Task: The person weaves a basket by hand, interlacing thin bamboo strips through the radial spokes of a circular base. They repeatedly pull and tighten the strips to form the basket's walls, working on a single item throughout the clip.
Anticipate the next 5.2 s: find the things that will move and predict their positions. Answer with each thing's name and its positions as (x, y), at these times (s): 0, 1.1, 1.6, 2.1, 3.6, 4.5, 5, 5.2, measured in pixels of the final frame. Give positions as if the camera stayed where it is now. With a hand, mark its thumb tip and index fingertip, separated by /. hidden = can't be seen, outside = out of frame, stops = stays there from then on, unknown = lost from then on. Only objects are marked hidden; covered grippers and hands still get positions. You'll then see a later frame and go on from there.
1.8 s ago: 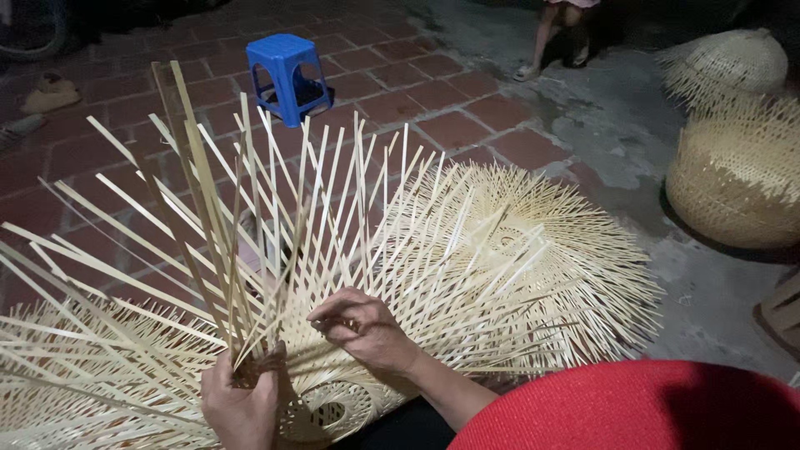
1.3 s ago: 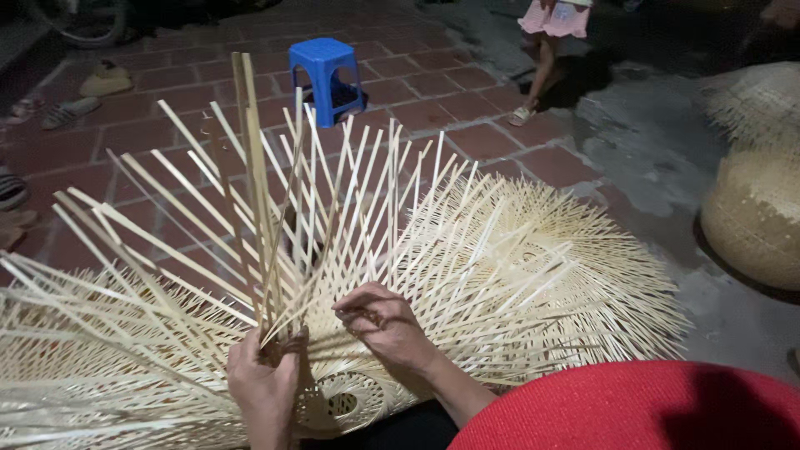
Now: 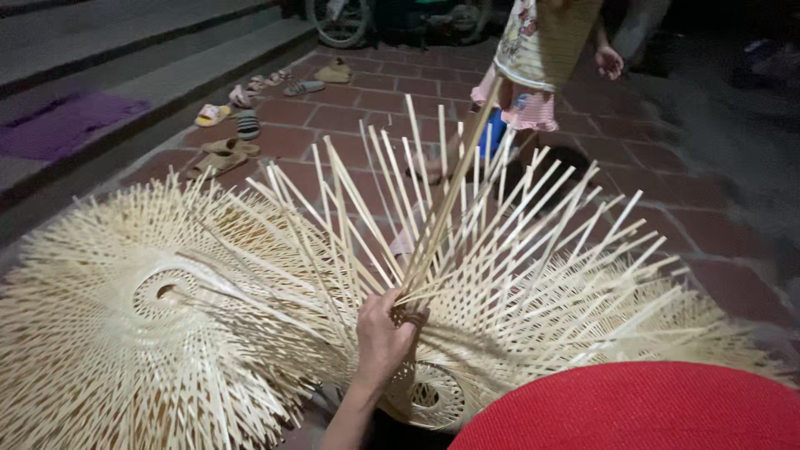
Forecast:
partly woven bamboo basket with long loose strips: (444, 344) (445, 354) (447, 356) (446, 356) (457, 360) (463, 361) (462, 358) (459, 356)
left hand: (420, 311)/(406, 293) (426, 324)/(416, 309) (442, 328)/(437, 319) (433, 325)/(431, 320) (455, 320)/(450, 318) (445, 322)/(446, 313) (450, 324)/(445, 314) (453, 317)/(449, 311)
right hand: (503, 298)/(498, 291) (453, 298)/(453, 290) (451, 285)/(461, 275) (429, 305)/(435, 296) (438, 302)/(439, 291) (464, 284)/(464, 282) (448, 290)/(451, 280) (445, 293)/(450, 276)

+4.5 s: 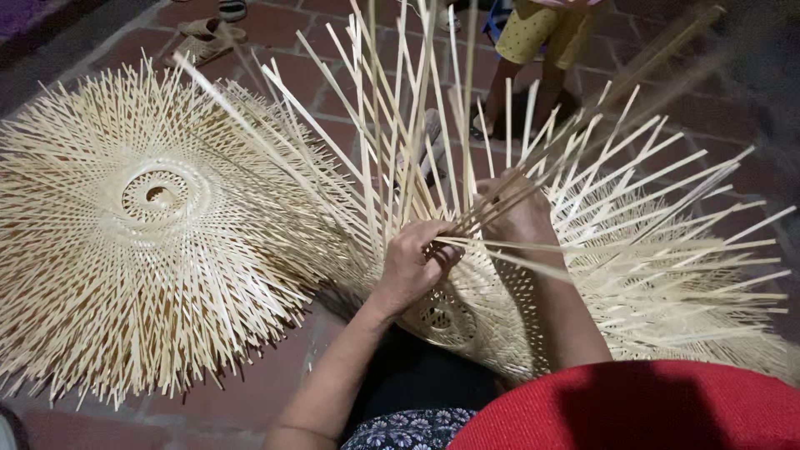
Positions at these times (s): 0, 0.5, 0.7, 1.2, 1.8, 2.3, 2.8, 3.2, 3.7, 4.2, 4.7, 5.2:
left hand: (454, 242)/(456, 232) (460, 244)/(455, 233) (464, 237)/(459, 231) (450, 236)/(438, 235) (451, 234)/(440, 234) (447, 254)/(446, 235) (441, 258)/(444, 239) (451, 260)/(458, 243) (451, 240)/(444, 237) (452, 241)/(450, 216) (432, 236)/(423, 212) (478, 274)/(464, 230)
right hand: (477, 202)/(477, 199) (460, 208)/(464, 197) (458, 211)/(464, 193) (525, 236)/(499, 226) (486, 202)/(491, 200) (469, 217)/(467, 209) (462, 221)/(467, 219) (442, 228)/(451, 217) (521, 235)/(502, 230) (493, 199)/(497, 175) (503, 198)/(502, 196) (502, 197)/(499, 186)

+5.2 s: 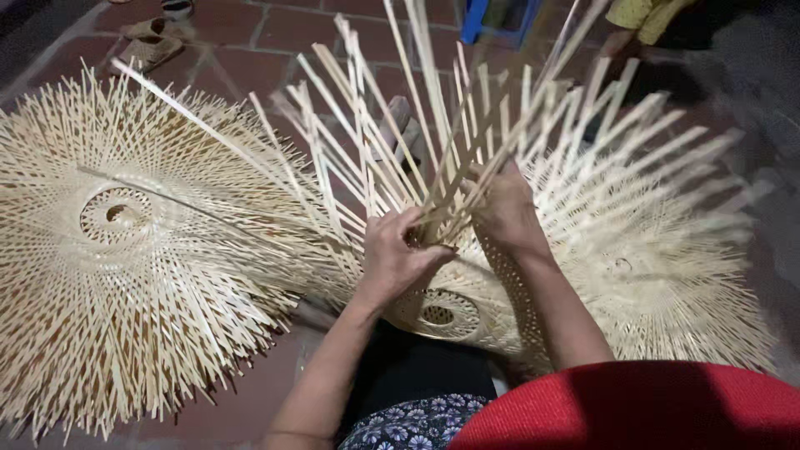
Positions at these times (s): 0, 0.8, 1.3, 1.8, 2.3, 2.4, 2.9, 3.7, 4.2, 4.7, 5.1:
partly woven bamboo basket with long loose strips: (460, 273) (457, 274) (455, 270) (462, 272) (463, 270) (463, 274) (468, 268) (461, 280) (464, 272) (457, 276) (480, 146)
left hand: (455, 259)/(437, 215) (429, 236)/(437, 226) (428, 236)/(432, 236) (437, 237)/(449, 229) (443, 234)/(450, 225) (456, 239)/(453, 231) (447, 238)/(436, 238) (428, 251)/(442, 229) (440, 228)/(434, 224) (406, 251)/(409, 234) (415, 117)/(412, 99)
right hand: (473, 178)/(469, 167) (441, 206)/(445, 200) (484, 211)/(479, 211) (467, 183)/(472, 162) (452, 212)/(454, 194) (447, 215)/(457, 194) (482, 200)/(477, 185) (444, 193)/(442, 191) (502, 223)/(486, 218) (439, 202)/(432, 188) (462, 3)/outside

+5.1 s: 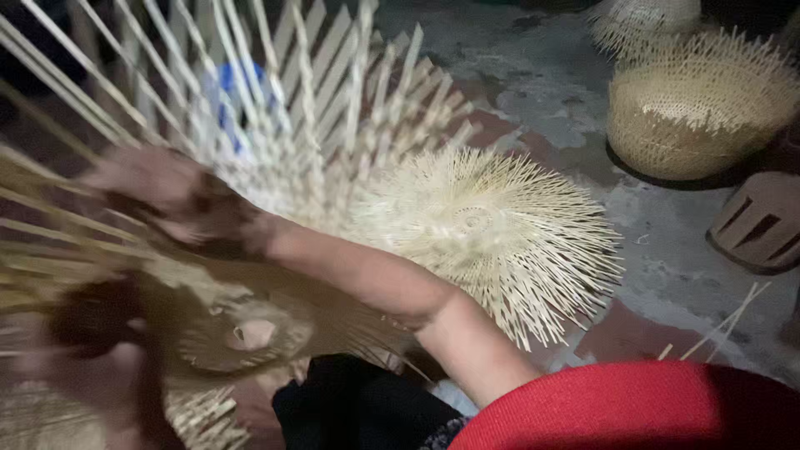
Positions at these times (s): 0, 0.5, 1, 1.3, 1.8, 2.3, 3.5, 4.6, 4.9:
partly woven bamboo basket with long loose strips: (231, 275) (260, 321) (311, 355) (298, 353) (279, 384) (272, 382) (293, 377) (274, 381) (293, 376)
left hand: (145, 304)/(130, 294) (232, 348)/(230, 320) (284, 339)/(278, 319) (281, 331)/(273, 319) (271, 351)/(265, 345) (254, 346)/(257, 337) (263, 343)/(239, 338) (261, 346)/(252, 340) (280, 349)/(272, 339)
right hand: (108, 201)/(83, 178) (247, 254)/(244, 261) (294, 256)/(288, 263) (283, 282)/(282, 277) (255, 323)/(256, 309) (276, 329)/(272, 329) (289, 294)/(288, 296) (292, 305)/(271, 312) (269, 296)/(262, 272)

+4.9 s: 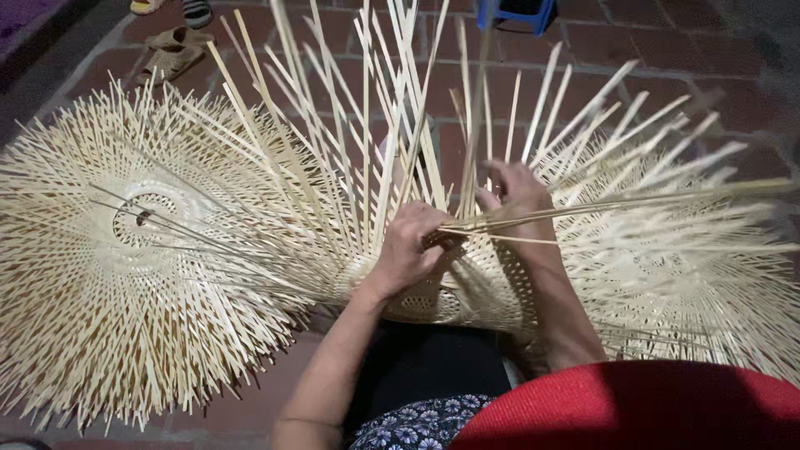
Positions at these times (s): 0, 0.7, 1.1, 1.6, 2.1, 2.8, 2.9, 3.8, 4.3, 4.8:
left hand: (456, 240)/(458, 227) (448, 230)/(456, 223) (441, 226)/(454, 221) (456, 233)/(463, 225) (449, 224)/(445, 219) (463, 235)/(458, 223) (470, 237)/(464, 226) (445, 219)/(430, 193) (435, 220)/(417, 204) (444, 227)/(411, 187)
right hand: (478, 188)/(488, 163) (470, 201)/(467, 197) (464, 209)/(467, 207) (457, 217)/(456, 207) (514, 229)/(491, 221) (471, 200)/(470, 194) (463, 213)/(464, 194) (489, 197)/(488, 172) (484, 193)/(476, 192) (485, 189)/(473, 188)

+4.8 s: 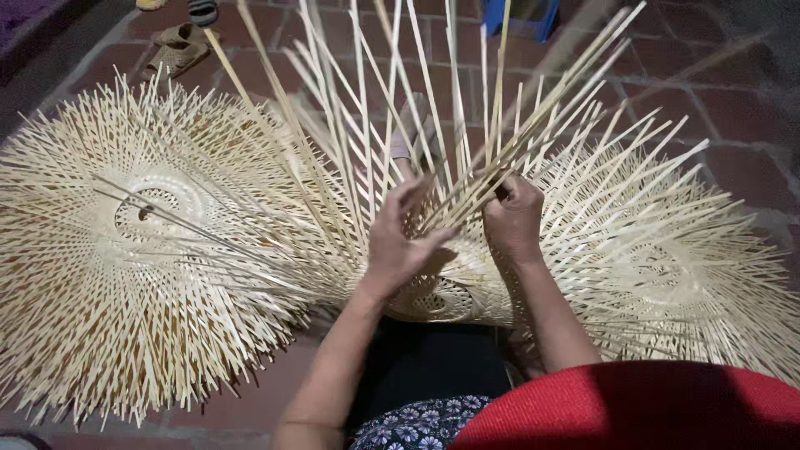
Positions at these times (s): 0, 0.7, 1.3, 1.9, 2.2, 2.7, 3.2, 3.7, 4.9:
left hand: (450, 224)/(418, 183) (459, 235)/(458, 222) (465, 232)/(462, 225) (452, 233)/(446, 218) (471, 242)/(466, 230) (477, 244)/(470, 229) (450, 231)/(448, 215) (481, 247)/(475, 232) (453, 226)/(451, 218)
right hand: (490, 188)/(478, 187) (484, 178)/(496, 171) (469, 206)/(472, 194) (530, 235)/(506, 222) (478, 194)/(490, 174) (467, 213)/(473, 201) (512, 215)/(503, 216) (485, 185)/(493, 175) (531, 225)/(509, 209)

